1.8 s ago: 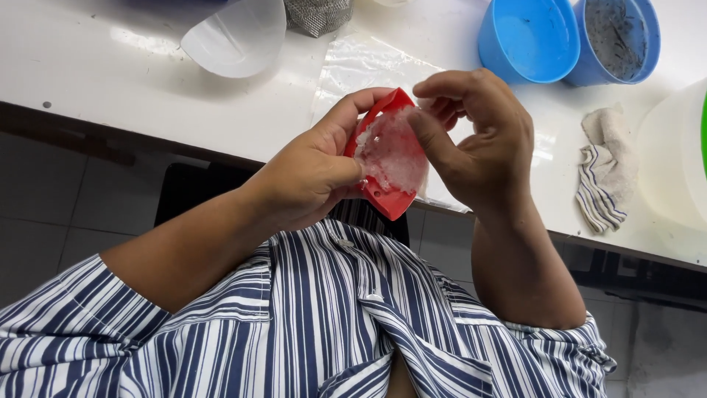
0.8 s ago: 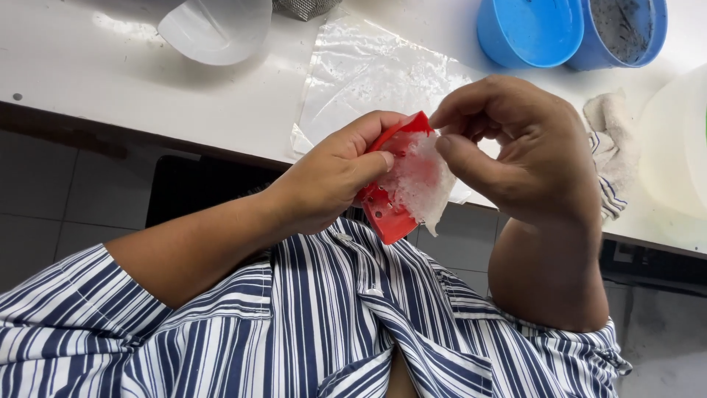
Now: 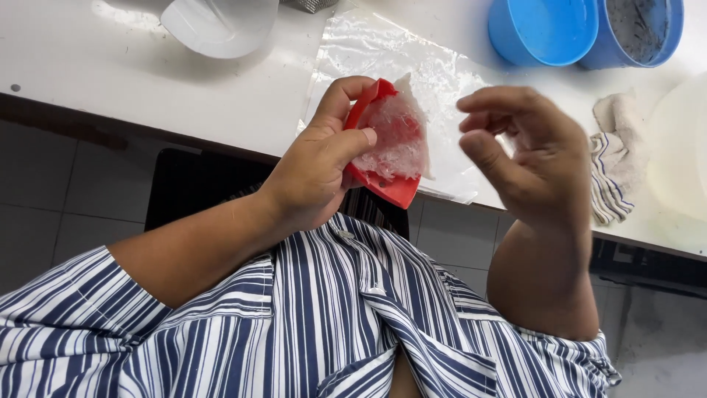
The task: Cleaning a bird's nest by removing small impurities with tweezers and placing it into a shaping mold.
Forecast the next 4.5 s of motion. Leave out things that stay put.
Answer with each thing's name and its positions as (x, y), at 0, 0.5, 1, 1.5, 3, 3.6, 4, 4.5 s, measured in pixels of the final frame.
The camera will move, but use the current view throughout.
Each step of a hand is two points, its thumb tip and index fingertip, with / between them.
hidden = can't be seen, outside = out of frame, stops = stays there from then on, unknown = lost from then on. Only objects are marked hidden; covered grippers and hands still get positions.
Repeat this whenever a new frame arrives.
red plastic shaping mold: (387, 144) (382, 137) (376, 127) (382, 141) (391, 138) stops
white bird's nest piece: (395, 135) (392, 129) (382, 122) (388, 139) (397, 132) stops
metal tweezers: hidden hidden (506, 131) hidden (505, 129) (620, 127) (513, 192) (491, 192)
left hand: (373, 136)/(378, 90) (372, 136)/(379, 89) (365, 157)/(366, 76) (366, 171)/(383, 86) (370, 160)/(393, 79) (371, 156)/(399, 82) (376, 158)/(401, 77) (377, 161)/(399, 81)
right hand: (463, 138)/(468, 107) (414, 139)/(450, 104) (406, 164)/(387, 136) (442, 163)/(400, 137) (518, 143)/(512, 116) (624, 138)/(639, 120) (459, 160)/(482, 158) (449, 164)/(458, 164)

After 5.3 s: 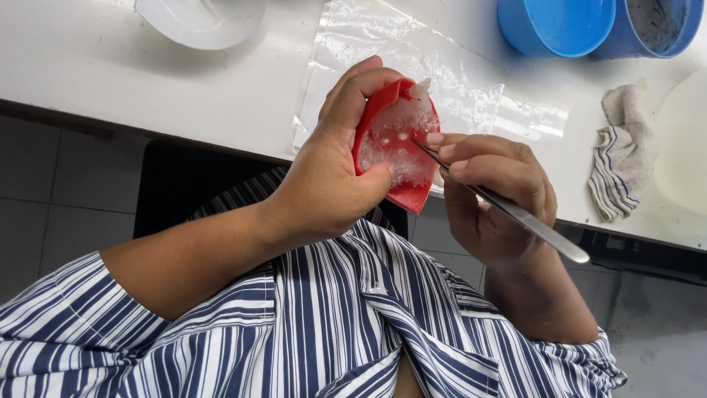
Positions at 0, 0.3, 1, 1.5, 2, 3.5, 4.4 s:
red plastic shaping mold: (398, 144) (396, 143) (395, 142) (395, 143) (394, 142) (383, 129) (401, 144)
white bird's nest piece: (402, 138) (401, 137) (400, 138) (398, 137) (397, 136) (388, 125) (406, 140)
metal tweezers: (497, 200) (497, 195) (493, 193) (499, 193) (491, 192) (655, 28) (577, 219)
left hand: (381, 165)/(402, 83) (382, 166)/(400, 82) (383, 167)/(398, 84) (382, 167)/(396, 82) (378, 168)/(393, 80) (373, 160)/(381, 67) (360, 156)/(407, 87)
right hand: (452, 171)/(463, 173) (451, 167)/(462, 169) (449, 168)/(459, 168) (453, 166)/(467, 166) (449, 165)/(457, 167) (643, 29)/(644, 18) (514, 191)/(566, 188)

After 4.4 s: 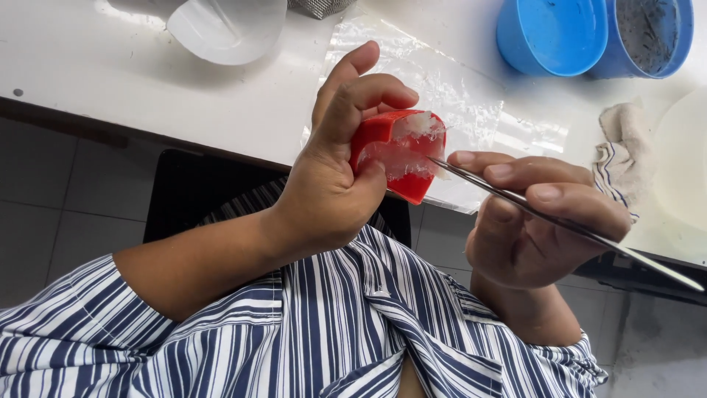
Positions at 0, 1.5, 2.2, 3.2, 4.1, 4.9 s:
metal tweezers: (561, 222) (490, 216) stops
left hand: (362, 165)/(405, 101) (366, 164)/(409, 111) (370, 161)/(410, 114) (383, 152)/(408, 112) (376, 149)/(400, 105) (375, 153)/(407, 106)
right hand: (504, 196)/(551, 193) (447, 200)/(466, 194) (445, 194)/(465, 188) (444, 193)/(461, 186) (446, 195)/(468, 189) (448, 195)/(468, 192)

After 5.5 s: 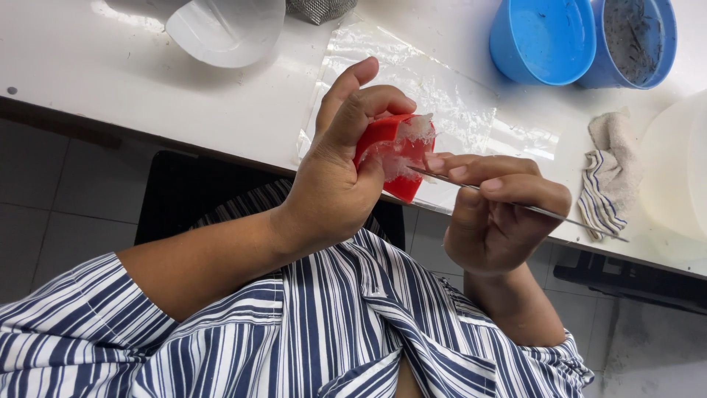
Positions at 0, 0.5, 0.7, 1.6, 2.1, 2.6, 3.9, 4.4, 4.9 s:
red plastic shaping mold: (395, 155) (383, 145) (383, 144) (390, 150) (391, 148) (390, 149) (390, 149) (400, 153) (406, 156)
white bird's nest piece: (400, 149) (388, 138) (389, 137) (396, 145) (395, 143) (395, 143) (394, 142) (403, 146) (409, 151)
metal tweezers: (517, 205) (620, 36) (630, 69) (487, 213) (468, 201) (468, 199) (467, 198) (472, 207) (478, 210)
left hand: (373, 153)/(405, 106) (380, 153)/(386, 98) (361, 156)/(384, 97) (388, 146)/(397, 107) (369, 158)/(397, 102) (370, 159)/(396, 99) (370, 162)/(396, 98) (365, 157)/(417, 97) (368, 167)/(429, 104)
right hand: (475, 184)/(498, 188) (609, 33)/(603, 25) (648, 70)/(647, 57) (458, 197)/(479, 193) (444, 188)/(452, 185) (443, 183)/(452, 182) (442, 184)/(451, 181) (447, 193)/(452, 188) (454, 195)/(458, 193)

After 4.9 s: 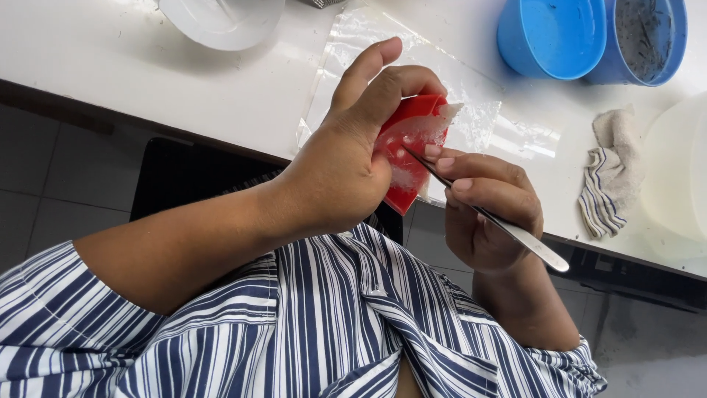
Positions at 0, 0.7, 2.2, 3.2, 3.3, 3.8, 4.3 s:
red plastic shaping mold: (410, 150) (410, 151) (409, 145) (404, 139) (402, 138) (410, 140) (409, 142)
metal tweezers: (484, 209) (486, 208) (504, 204) (563, 152) (658, 78) (496, 203) (490, 203)
left hand: (369, 161)/(437, 96) (374, 159)/(437, 102) (376, 150)/(432, 93) (372, 140)/(418, 79) (374, 140)/(419, 88) (382, 138)/(428, 86) (379, 140)/(429, 88)
right hand: (459, 192)/(464, 190) (458, 191)/(468, 192) (454, 175)/(489, 181) (560, 141)/(604, 178) (644, 63)/(654, 53) (452, 180)/(482, 185) (447, 181)/(474, 182)

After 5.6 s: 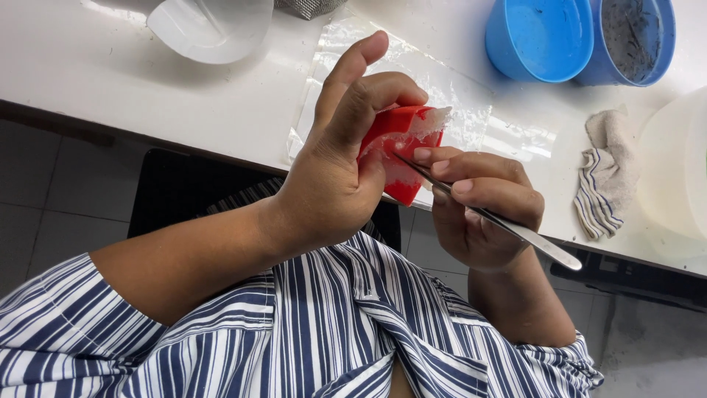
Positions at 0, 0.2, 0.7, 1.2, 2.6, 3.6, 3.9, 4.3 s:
red plastic shaping mold: (401, 150) (399, 149) (403, 151) (401, 150) (375, 143) (396, 185) (367, 137) (362, 121)
white bird's nest piece: (404, 147) (403, 144) (406, 145) (406, 143) (378, 140) (399, 192) hidden hidden
metal tweezers: (486, 210) (480, 208) (489, 212) (488, 208) (472, 127) (484, 214) (474, 181) (392, 173)
left hand: (374, 151)/(416, 98) (368, 149)/(413, 93) (372, 153)/(419, 95) (371, 155)/(415, 93) (335, 97)/(369, 87) (378, 269)/(415, 92) (414, 201)/(433, 120) (348, 85)/(387, 96)
right hand: (444, 191)/(469, 193) (443, 187)/(462, 192) (449, 191)/(469, 197) (448, 185)/(469, 193) (423, 110)/(425, 118) (420, 186)/(423, 182) (409, 162)/(465, 85) (358, 164)/(392, 82)

